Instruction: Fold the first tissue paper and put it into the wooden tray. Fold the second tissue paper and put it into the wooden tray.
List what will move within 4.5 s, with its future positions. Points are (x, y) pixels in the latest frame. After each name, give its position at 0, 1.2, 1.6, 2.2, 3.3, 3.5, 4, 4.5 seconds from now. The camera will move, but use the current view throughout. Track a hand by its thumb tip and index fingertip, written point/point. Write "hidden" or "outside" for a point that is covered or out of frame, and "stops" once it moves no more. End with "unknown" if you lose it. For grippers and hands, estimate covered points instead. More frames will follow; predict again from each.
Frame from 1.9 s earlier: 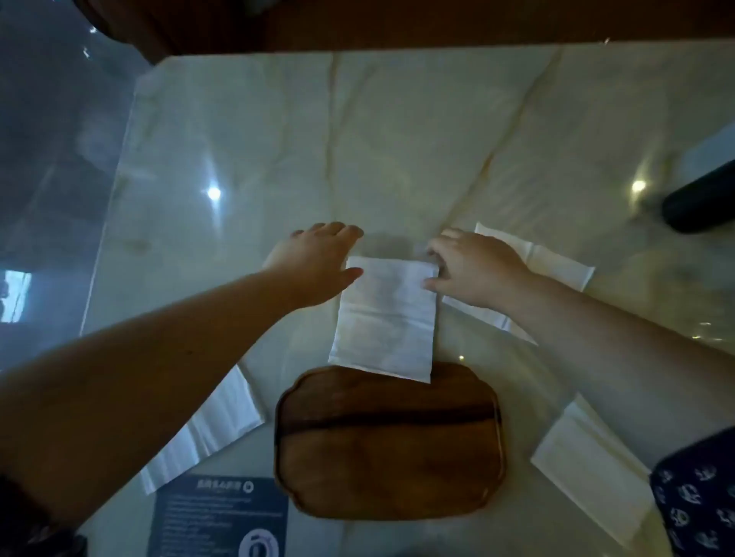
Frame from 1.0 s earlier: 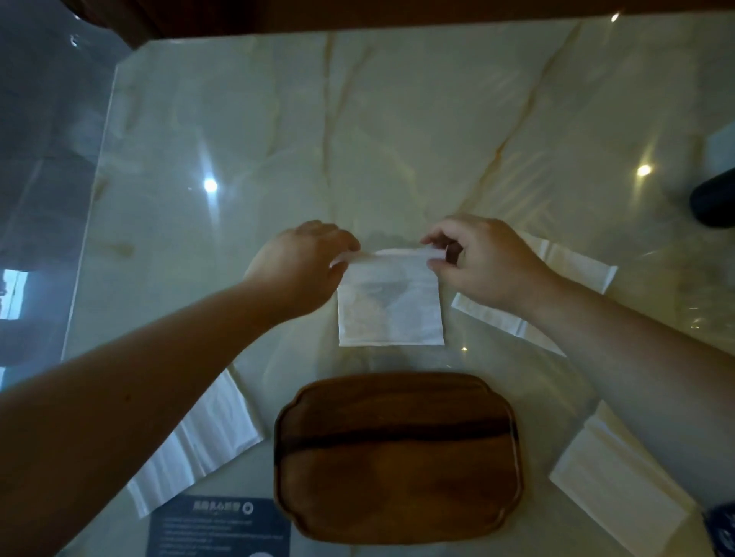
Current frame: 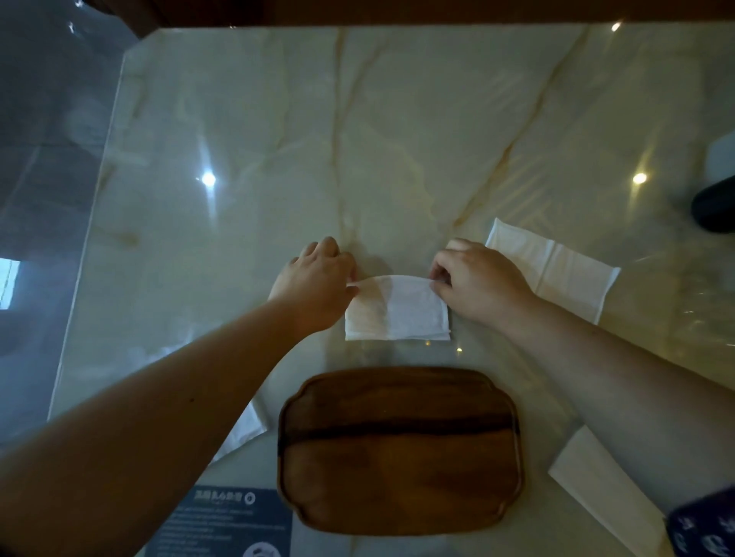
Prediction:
white tissue paper: (397, 309) (394, 442) (388, 452) stops
white tissue paper: (242, 431) (242, 431) (242, 431) (97, 480) (108, 527) (115, 537) (131, 531) (190, 485)
left hand: (358, 284)/(355, 275) (343, 418)/(344, 413) (284, 393)/(276, 376) (130, 401)/(119, 379) (161, 424)/(128, 371) (156, 443)/(156, 441) (161, 464)/(162, 465) (191, 435)/(180, 418)
right hand: (434, 279)/(435, 279) (438, 421)/(433, 417) (397, 400)/(404, 394) (228, 411)/(256, 395) (215, 408)/(218, 405) (225, 430)/(226, 431) (230, 443)/(237, 433) (231, 409)/(238, 406)

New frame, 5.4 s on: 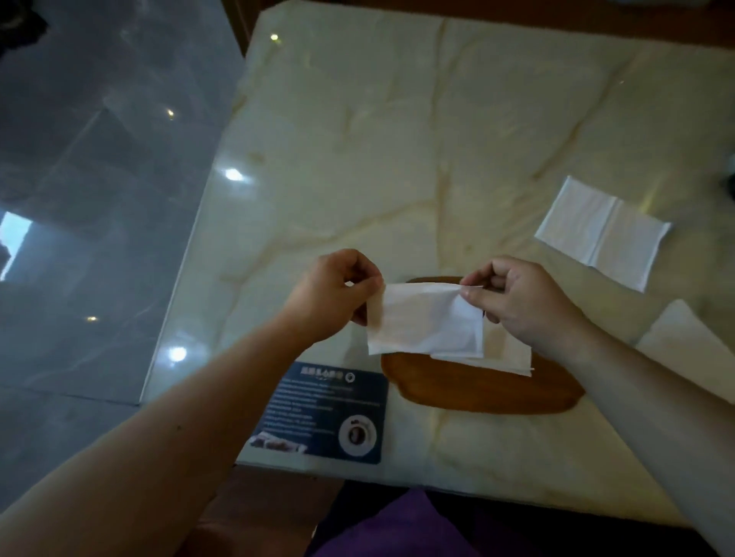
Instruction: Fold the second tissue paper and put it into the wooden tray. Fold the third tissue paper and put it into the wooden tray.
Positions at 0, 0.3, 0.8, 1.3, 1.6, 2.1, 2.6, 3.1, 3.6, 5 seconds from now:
white tissue paper: (425, 319) (486, 330) (491, 338) stops
white tissue paper: (603, 233) (603, 233) (603, 233) (603, 233) (603, 233) (603, 233) (595, 237) (610, 235) (606, 243) (629, 265)
left hand: (377, 279)/(377, 281) (446, 289)/(449, 286) (453, 293)/(456, 295) (449, 296)/(446, 299) (463, 288)/(454, 287) (575, 234)/(563, 223) (584, 188)/(582, 169) (579, 194)/(567, 195) (593, 267)/(571, 274) (584, 245)/(580, 227)
right hand: (459, 290)/(462, 290) (518, 306)/(523, 304) (523, 316)/(530, 313) (521, 317)/(527, 314) (529, 308)/(539, 302) (657, 279)/(677, 284) (645, 266)/(659, 278) (665, 252)/(682, 255) (638, 198)/(634, 195) (647, 251)/(652, 243)

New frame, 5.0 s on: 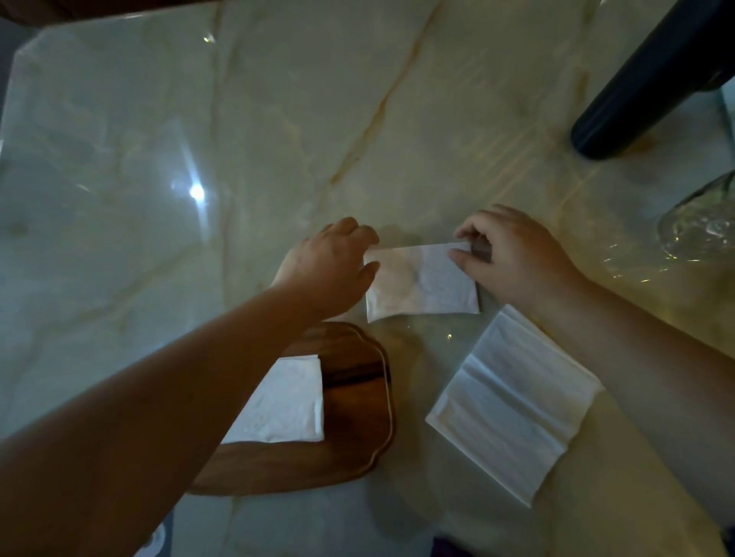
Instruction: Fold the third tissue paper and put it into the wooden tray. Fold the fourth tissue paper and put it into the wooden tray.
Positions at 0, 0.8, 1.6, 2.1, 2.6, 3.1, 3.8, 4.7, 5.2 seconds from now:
white tissue paper: (421, 280) (342, 342) (249, 411) (256, 410) stops
white tissue paper: (513, 403) (513, 403) (513, 403) (513, 403) (505, 430) (520, 413) (554, 405) (515, 412) (510, 411)
left hand: (378, 261)/(376, 237) (286, 307)/(279, 303) (212, 377)/(199, 374) (267, 375)/(273, 331) (410, 392)/(421, 336) (519, 345)/(539, 297) (491, 337)/(503, 331) (477, 380)/(478, 348) (453, 385)/(459, 388)
right hand: (451, 254)/(460, 240) (384, 302)/(392, 293) (299, 371)/(296, 366) (329, 380)/(339, 327) (480, 399)/(492, 336) (577, 388)/(589, 359) (618, 356)/(612, 352) (562, 393)/(567, 367) (549, 389)/(561, 387)

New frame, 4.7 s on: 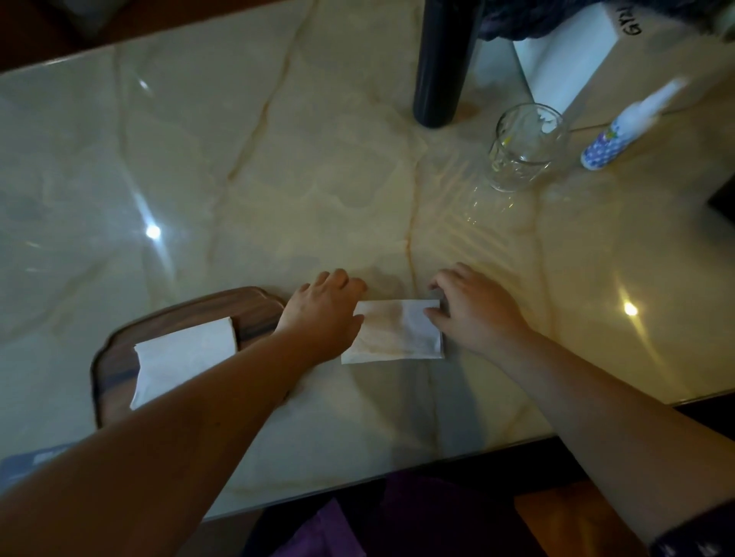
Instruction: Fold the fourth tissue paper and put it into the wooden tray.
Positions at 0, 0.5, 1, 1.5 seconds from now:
white tissue paper: (393, 330) (357, 318) (198, 356) (125, 366)
left hand: (364, 313)/(363, 288) (330, 311)/(330, 309) (192, 337)/(184, 327) (142, 342)/(131, 336)
right hand: (428, 309)/(432, 290) (397, 297)/(402, 292) (274, 311)/(271, 302) (218, 325)/(212, 315)

